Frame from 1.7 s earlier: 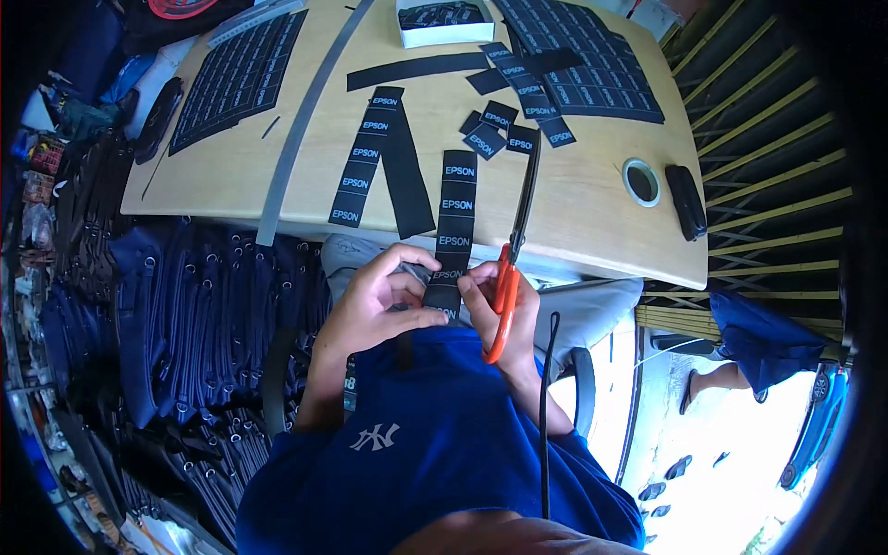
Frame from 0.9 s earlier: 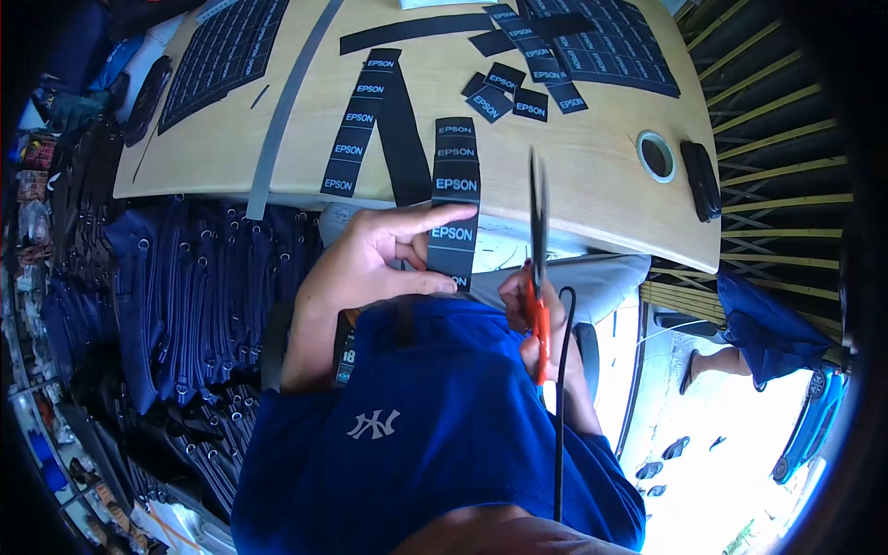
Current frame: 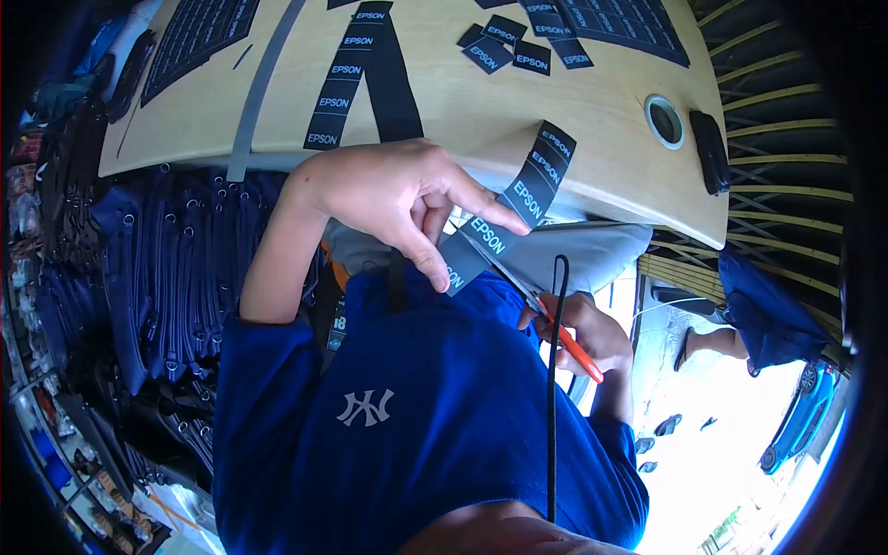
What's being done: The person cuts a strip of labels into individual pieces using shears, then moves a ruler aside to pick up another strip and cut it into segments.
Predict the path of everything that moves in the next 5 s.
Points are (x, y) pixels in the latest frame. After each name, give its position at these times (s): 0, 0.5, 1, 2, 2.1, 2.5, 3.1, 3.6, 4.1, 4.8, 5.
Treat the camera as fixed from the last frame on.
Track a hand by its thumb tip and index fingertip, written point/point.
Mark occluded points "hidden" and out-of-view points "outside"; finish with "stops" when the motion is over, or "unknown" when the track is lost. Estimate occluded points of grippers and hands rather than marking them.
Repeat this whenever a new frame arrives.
orange-handled shears: (534, 301) (532, 300) (533, 300) (532, 299) (532, 299) (531, 296) (537, 288) (515, 262) (543, 193) (509, 262) (517, 281)
black EPSON label strip: (511, 215) (516, 214) (515, 210) (514, 206) (515, 206) (513, 203) outside (430, 14) (489, 164) (436, 160) (431, 154)
small black cut label: hidden hidden hidden hidden hidden hidden (466, 26) (439, 10) outside stops
left hand: (434, 287)/(513, 231) (443, 281)/(524, 230) (439, 277)/(519, 223) (441, 275)/(519, 219) (442, 274)/(521, 218) (442, 271)/(520, 215) (503, 46)/outside (435, 62)/(444, 25) (462, 257)/(488, 175) (419, 226)/(440, 138) (409, 225)/(439, 132)
right hand: (552, 370)/(530, 328) (553, 370)/(531, 334) (558, 365)/(531, 335) (533, 344)/(532, 339) (531, 343)/(535, 339) (529, 339)/(533, 336) (537, 331)/(539, 334) (503, 317)/(493, 292) (475, 226)/(485, 201) (492, 350)/(495, 284) (516, 361)/(504, 304)

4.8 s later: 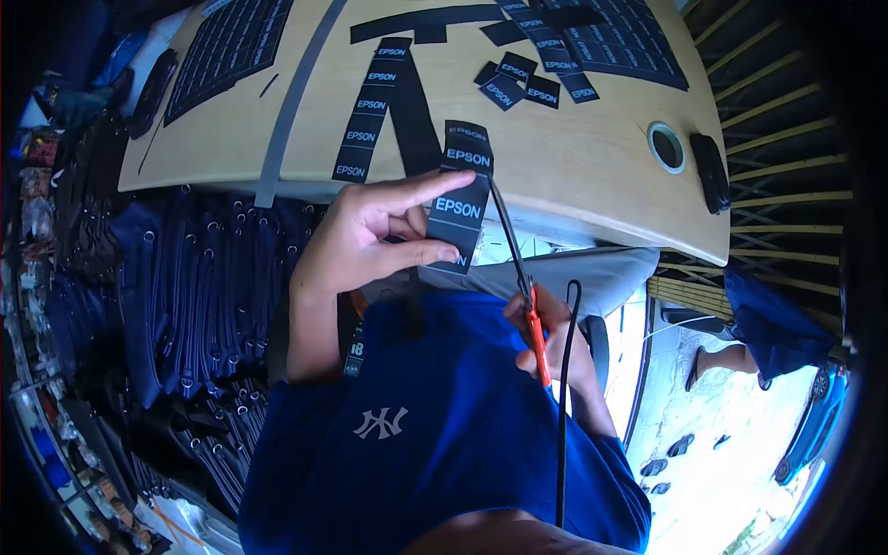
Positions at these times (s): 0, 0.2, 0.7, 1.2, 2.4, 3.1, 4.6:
orange-handled shears: (526, 287) (533, 305) (520, 328) (519, 326) (517, 327) (524, 319) (525, 247)
black EPSON label strip: (461, 194) (457, 188) (488, 250) (492, 248) (490, 249) (490, 147) (503, 229)
small black cut label: hidden hidden hidden hidden hidden (476, 194) (535, 109)
left hand: (445, 254)/(464, 174) (436, 253)/(464, 169) (437, 305)/(499, 246) (445, 307)/(503, 243) (444, 305)/(504, 243) (464, 210)/(512, 132) (494, 279)/(512, 225)
right hand: (512, 369)/(512, 309) (533, 378)/(521, 328) (522, 389)/(514, 352) (526, 386)/(516, 358) (514, 368)/(526, 364) (521, 357)/(539, 361) (494, 277)/(499, 265)

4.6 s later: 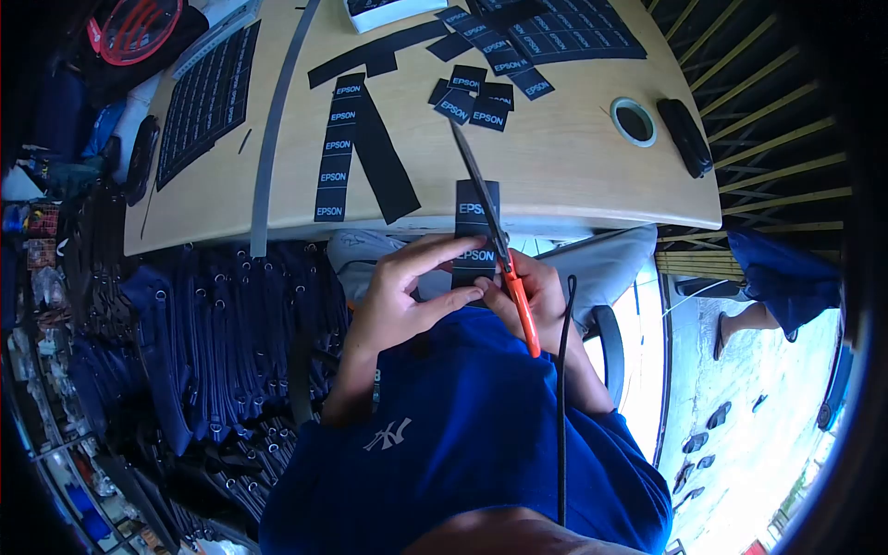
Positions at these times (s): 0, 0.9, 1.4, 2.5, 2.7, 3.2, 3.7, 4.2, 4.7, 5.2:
orange-handled shears: (502, 254) (524, 310) (516, 329) (515, 325) (515, 324) (525, 320) (547, 293) (543, 234) (541, 277) (531, 332)
black EPSON label strip: (476, 241) (415, 215) (448, 273) (451, 269) (452, 268) (452, 126) (418, 78) (488, 236) (445, 223) (448, 281)
small black cut label: hidden hidden hidden hidden hidden (448, 192) (479, 105) stops
left hand: (474, 291)/(479, 237) (410, 275)/(423, 195) (424, 322)/(470, 260) (427, 318)/(473, 257) (426, 316)/(471, 256) (444, 206)/(465, 134) (429, 114)/(426, 81) (477, 278)/(482, 223) (448, 268)/(446, 200) (430, 323)/(471, 255)
right hand: (477, 288)/(481, 276) (532, 367)/(522, 330) (536, 383)/(516, 349) (518, 363)/(533, 360) (518, 359)/(538, 357) (527, 355)/(545, 360) (538, 331)/(521, 335) (490, 267)/(500, 258) (554, 342)/(506, 300) (551, 390)/(556, 369)

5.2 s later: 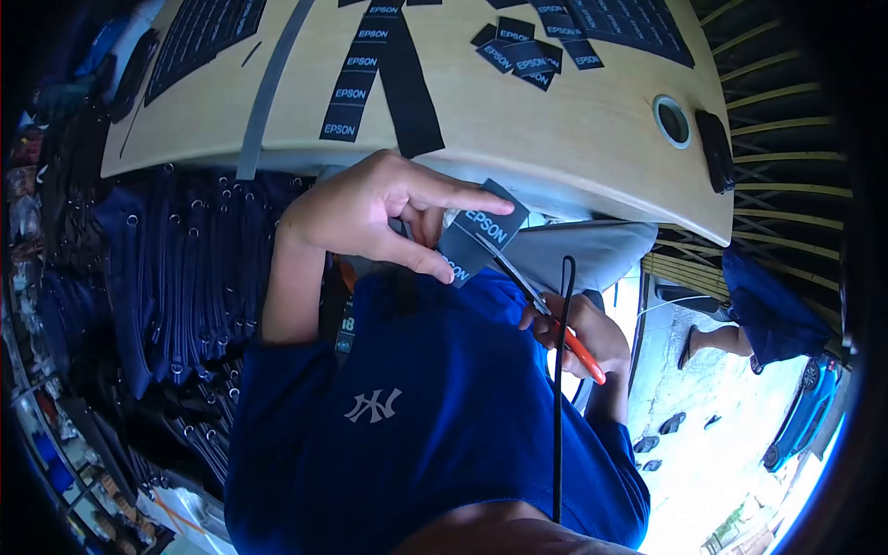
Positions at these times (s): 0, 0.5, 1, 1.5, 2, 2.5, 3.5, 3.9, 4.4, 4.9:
orange-handled shears: (540, 304) (535, 302) (535, 301) (533, 297) (533, 291) (545, 295) (540, 284) (538, 280) (539, 289) (531, 275)
black EPSON label strip: (479, 233) (483, 244) (484, 240) (486, 228) (507, 122) (526, 28) (526, 28) (526, 28) hidden hidden
black EPSON label strip: (361, 65) (361, 65) (361, 65) (361, 65) (361, 65) (361, 65) (361, 65) (361, 65) (361, 65) (422, 23)
small black cut label: outside outside outside outside outside hidden hidden (382, 6) (466, 8) (457, 11)
small black cut label: hidden hidden hidden hidden (485, 159) hidden hidden (430, 39) stops
left hand: (443, 278)/(506, 209) (447, 286)/(513, 223) (451, 279)/(514, 219) (447, 271)/(509, 216) (469, 182)/(518, 114) (490, 41)/(510, 0) (499, 20)/outside (381, 40)/(368, 12) (493, 48)/(491, 11) (465, 71)/(465, 28)
right hand: (559, 371)/(555, 347) (555, 362)/(556, 347) (535, 343)/(546, 339) (525, 338)/(548, 339) (528, 326)/(550, 338) (536, 328)/(547, 335) (536, 318)/(548, 319) (538, 309)/(538, 315) (535, 320)/(540, 323) (529, 309)/(531, 315)

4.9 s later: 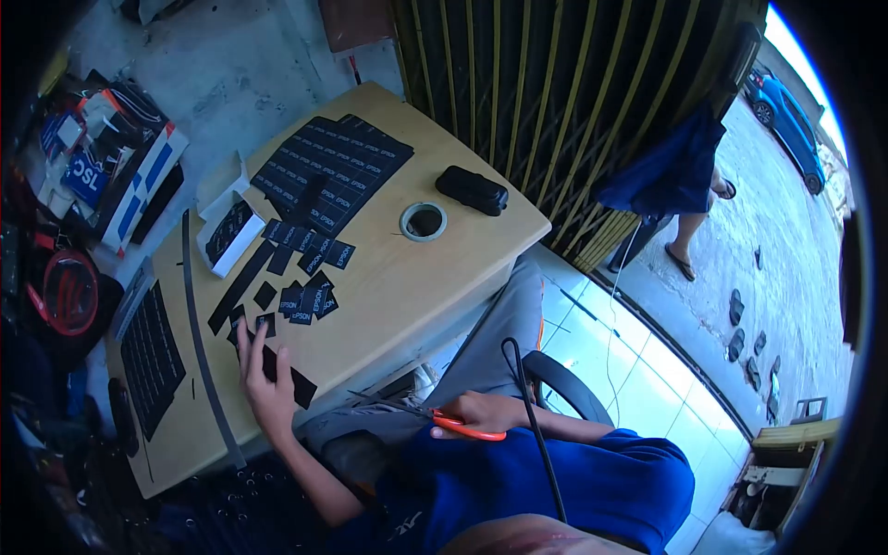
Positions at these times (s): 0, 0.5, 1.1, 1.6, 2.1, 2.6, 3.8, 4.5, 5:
orange-handled shears: (425, 412) (408, 408) (413, 452) (408, 457) (418, 448) (449, 451) (451, 451) (449, 447) (450, 440)
black EPSON label strip: (241, 347) (245, 362) (233, 394) (265, 424) (298, 435) (334, 441) (355, 444) (356, 438) (220, 381)
small black cut label: hidden hidden hidden hidden hidden hidden hidden (397, 467) (253, 343)
left hand: (281, 349)/(262, 325) (259, 398)/(245, 392) (259, 428)/(241, 414) (312, 452)/(290, 428) (344, 476)/(312, 433) (369, 489)/(351, 441) (381, 494)/(372, 445) (379, 492)/(372, 442) (254, 373)/(211, 331)
right hand: (432, 434)/(459, 430) (410, 431)/(438, 429) (423, 470)/(452, 462) (428, 489)/(431, 476) (444, 481)/(449, 458) (480, 480)/(482, 454) (467, 478)/(490, 453) (462, 473)/(480, 456) (462, 464)/(482, 450)

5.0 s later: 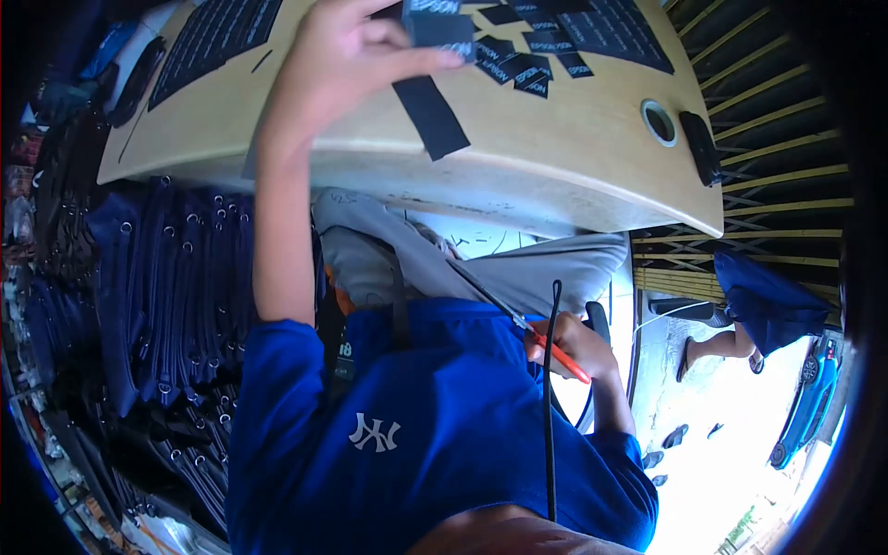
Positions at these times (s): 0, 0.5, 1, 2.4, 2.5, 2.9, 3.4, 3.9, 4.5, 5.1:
orange-handled shears: (520, 321) (515, 290) (537, 210) (507, 317) stops
black EPSON label strip: (431, 7) (447, 13) (456, 185) (462, 233) (465, 239) (466, 256) (475, 248) (471, 248) (468, 242) (499, 20)
small black cut label: (444, 39) (491, 50) (491, 50) (491, 50) (491, 50) (491, 50) (491, 50) (491, 50) (491, 50) hidden
small black cut label: hidden hidden hidden hidden hidden hidden hidden hidden (432, 295) (500, 64)
left hand: (452, 55)/outside (450, 35)/(444, 2) (457, 270)/(454, 201) (413, 313)/(466, 248) (415, 315)/(471, 252) (422, 322)/(481, 257) (426, 319)/(482, 259) (422, 318)/(479, 260) (418, 316)/(474, 253) (497, 82)/(509, 21)
right hand: (520, 358)/(535, 355) (522, 339)/(500, 330) (475, 241)/(486, 233) (515, 371)/(510, 343) (518, 370)/(511, 344) (524, 350)/(523, 346) (523, 358)/(521, 349) (518, 361)/(527, 356) (509, 356)/(539, 349) (515, 349)/(536, 352)

